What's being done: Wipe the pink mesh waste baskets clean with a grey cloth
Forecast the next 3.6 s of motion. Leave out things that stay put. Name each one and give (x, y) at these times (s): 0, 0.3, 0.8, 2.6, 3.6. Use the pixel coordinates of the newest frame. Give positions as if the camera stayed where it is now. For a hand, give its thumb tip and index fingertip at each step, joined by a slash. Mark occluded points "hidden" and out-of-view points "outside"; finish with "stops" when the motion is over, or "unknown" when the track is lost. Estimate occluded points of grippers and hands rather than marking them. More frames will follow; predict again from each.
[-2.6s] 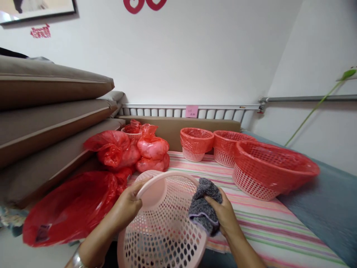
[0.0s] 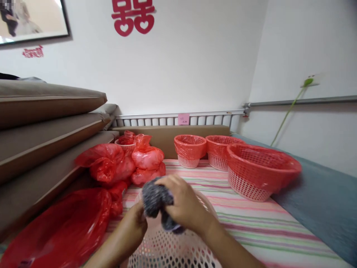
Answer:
pink mesh waste basket: (167, 234) (172, 241) (157, 227) (164, 253) (178, 210)
grey cloth: (160, 203) (161, 203) (203, 221) (149, 210) (174, 215)
right hand: (171, 203)/(158, 187) (169, 202)/(157, 185) (201, 206)/(204, 197) (158, 208)/(145, 193) (181, 212)/(182, 191)

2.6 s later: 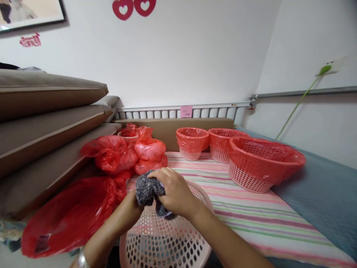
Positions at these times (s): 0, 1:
pink mesh waste basket: (166, 231) (179, 196)
grey cloth: (152, 194) (175, 200)
left hand: (144, 201)/(157, 186) (149, 192)/(150, 180)
right hand: (161, 193)/(148, 179) (182, 197)/(183, 179)

